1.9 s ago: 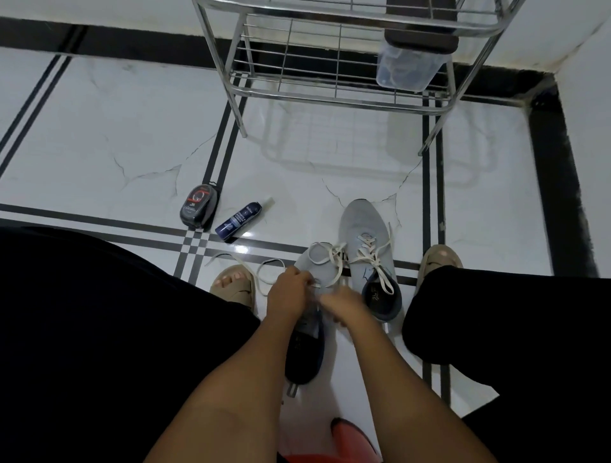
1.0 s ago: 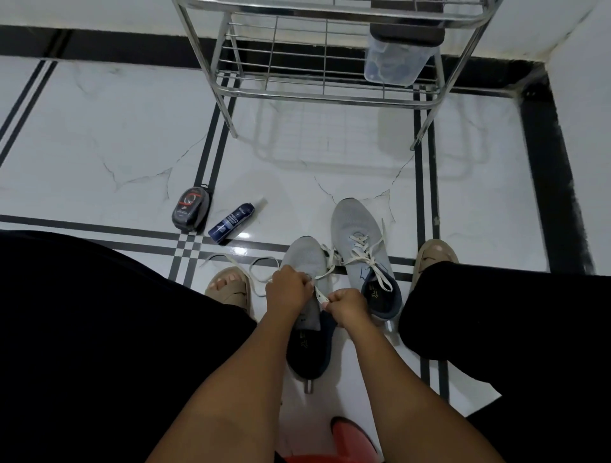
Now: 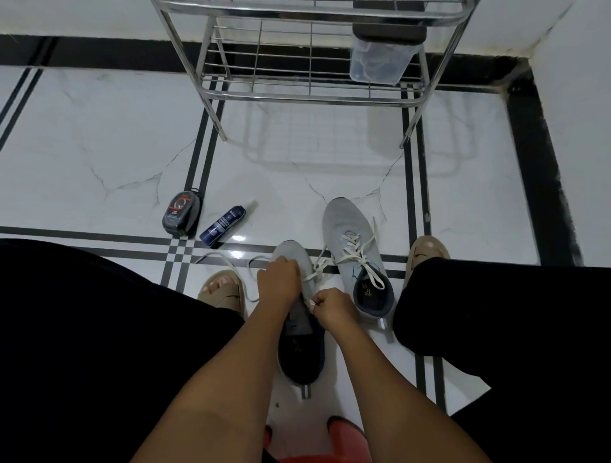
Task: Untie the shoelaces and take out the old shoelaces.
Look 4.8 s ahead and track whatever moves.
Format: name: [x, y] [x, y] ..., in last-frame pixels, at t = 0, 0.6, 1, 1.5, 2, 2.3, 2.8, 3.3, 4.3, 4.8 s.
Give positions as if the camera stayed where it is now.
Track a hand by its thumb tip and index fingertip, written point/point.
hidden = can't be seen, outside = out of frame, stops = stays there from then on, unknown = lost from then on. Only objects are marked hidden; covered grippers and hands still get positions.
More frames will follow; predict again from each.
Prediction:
white shoelace: [310, 273] [305, 278] [273, 286] [301, 284] [281, 283] [272, 289] [293, 288] [285, 300] [289, 296] [280, 279]
left hand: [295, 271]/[294, 270] [284, 286]/[285, 284] [222, 237]/[233, 247] [288, 281]/[286, 282] [258, 267]/[264, 266] [270, 241]/[266, 248] [292, 285]/[287, 288] [285, 300]/[288, 295] [281, 292]/[284, 294] [263, 248]/[273, 247]
right hand: [317, 306]/[320, 315] [313, 305]/[313, 313] [320, 305]/[320, 315] [318, 307]/[320, 318] [323, 306]/[322, 316] [324, 307]/[322, 315] [321, 309]/[318, 316] [329, 312]/[325, 315] [312, 306]/[312, 290] [312, 291]/[315, 280]

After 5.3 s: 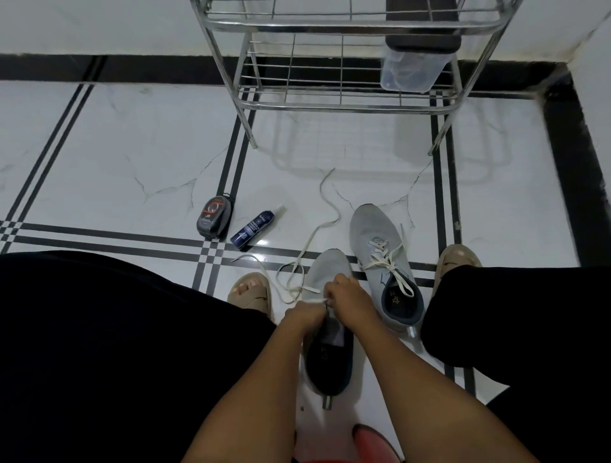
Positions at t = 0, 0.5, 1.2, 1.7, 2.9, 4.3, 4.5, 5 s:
gray sneaker: [329, 327] [331, 325] [331, 328] [328, 326] [318, 312] stops
white shoelace: [299, 272] [339, 258] [346, 256] [348, 249] [353, 264] [354, 223] [408, 253] [546, 98]
left hand: [329, 314]/[315, 315] [308, 310]/[307, 312] [322, 298]/[321, 307] [316, 300]/[315, 307] [304, 288]/[296, 291] [348, 171]/[349, 174] [378, 139]/[387, 145] [469, 188]/[472, 199]
right hand: [330, 298]/[326, 297] [369, 227]/[369, 229] [337, 292]/[335, 287] [368, 217]/[373, 221] [359, 277]/[361, 288] [324, 231]/[378, 213] [396, 232]/[400, 232] outside/[540, 35]

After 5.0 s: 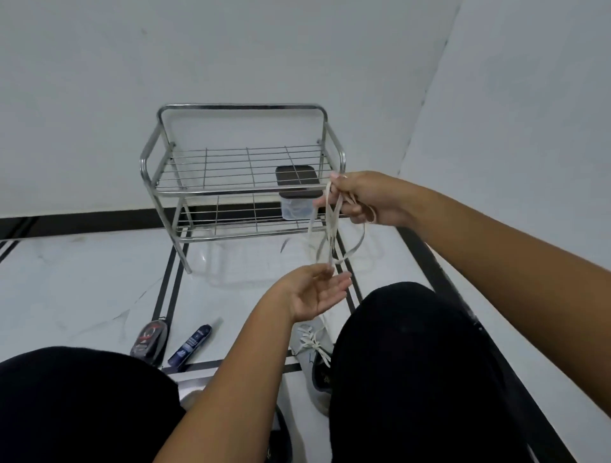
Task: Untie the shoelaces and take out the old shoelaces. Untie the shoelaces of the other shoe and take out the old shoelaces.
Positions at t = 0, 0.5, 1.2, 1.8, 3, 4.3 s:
gray sneaker: [314, 361] [314, 361] [314, 361] [320, 373] [322, 372] [329, 359]
white shoelace: [336, 221] [390, 302] [382, 322] stops
white shoelace: [312, 344] [312, 344] [313, 350] [323, 360] [321, 357] [323, 325]
left hand: [334, 267]/[335, 272] [306, 362]/[302, 371] [316, 367]/[313, 364] [325, 377]/[321, 372] [315, 371]/[316, 369] [322, 369]/[314, 367]
right hand: [329, 175]/[329, 199] [370, 280]/[379, 284] [313, 349]/[313, 351] [335, 374]/[329, 367] [331, 371]/[330, 365] [336, 312]/[330, 310]

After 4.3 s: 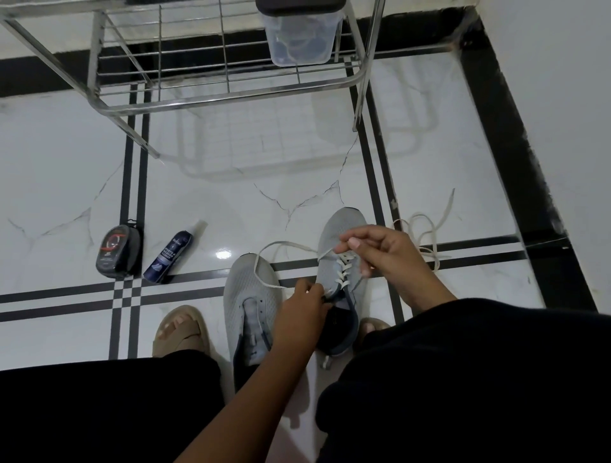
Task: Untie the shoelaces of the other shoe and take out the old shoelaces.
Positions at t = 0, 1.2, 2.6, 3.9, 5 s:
gray sneaker: [339, 282] [331, 282] [327, 292] stops
white shoelace: [329, 260] [328, 273] [338, 284] [334, 277] [340, 273]
left hand: [328, 299]/[318, 293] [314, 291]/[309, 291] [310, 303]/[310, 308] [327, 292]/[328, 291] [333, 274]/[334, 278]
right hand: [351, 241]/[342, 237] [342, 296]/[356, 300] [367, 245]/[364, 251] [349, 302]/[347, 298] [346, 296]/[343, 295]

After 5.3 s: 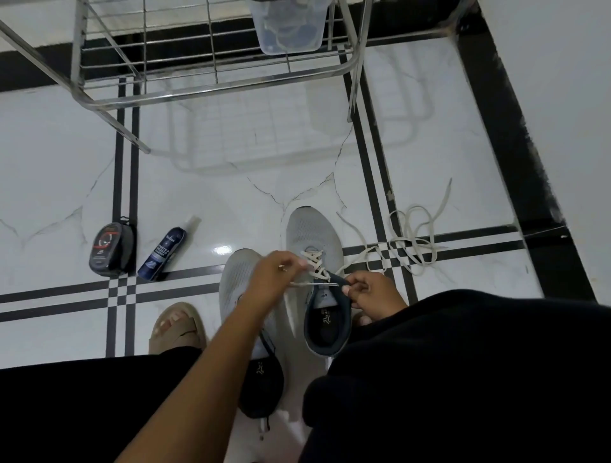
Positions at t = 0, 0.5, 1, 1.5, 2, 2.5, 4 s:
left hand: [303, 259]/[306, 271] [239, 262]/[241, 262] [325, 283]/[323, 272] [329, 270]/[326, 280] [333, 275]/[326, 274] [329, 277]/[319, 272] [299, 291]/[304, 295]
right hand: [342, 290]/[341, 288] [345, 291]/[345, 291] [339, 287]/[337, 291] [348, 287]/[339, 289] [343, 286]/[337, 289] [345, 287]/[339, 286] [314, 253]/[324, 268]

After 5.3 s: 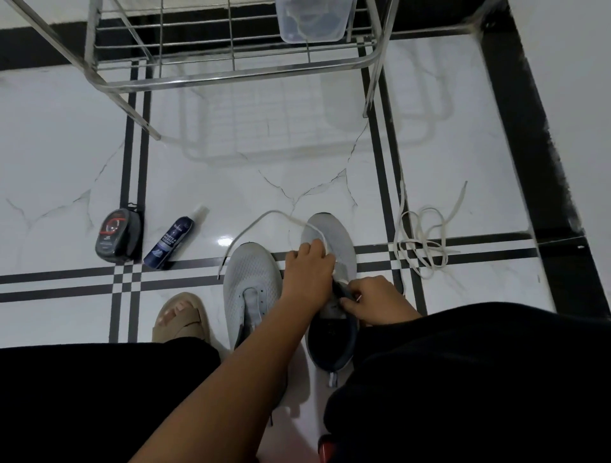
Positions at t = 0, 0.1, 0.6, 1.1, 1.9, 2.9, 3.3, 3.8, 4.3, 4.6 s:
white shoelace: [317, 239] [318, 237] [319, 260] [308, 263] [313, 280] [322, 286] [360, 284] [338, 278] [340, 282] [325, 279]
left hand: [326, 272]/[326, 264] [323, 283]/[321, 276] [317, 280]/[314, 285] [309, 279]/[311, 288] [311, 286]/[309, 294] [313, 285]/[311, 290] [313, 288]/[311, 285] [330, 283]/[328, 281] [335, 286]/[325, 279] [269, 248]/[273, 252]
right hand: [340, 301]/[352, 304] [345, 295]/[354, 301] [327, 272]/[323, 271] [314, 280]/[318, 274] [320, 281]/[328, 279] [319, 289]/[327, 281] [391, 224]/[404, 226] [335, 304]/[342, 300] [347, 307]/[342, 301] [347, 305]/[345, 302]

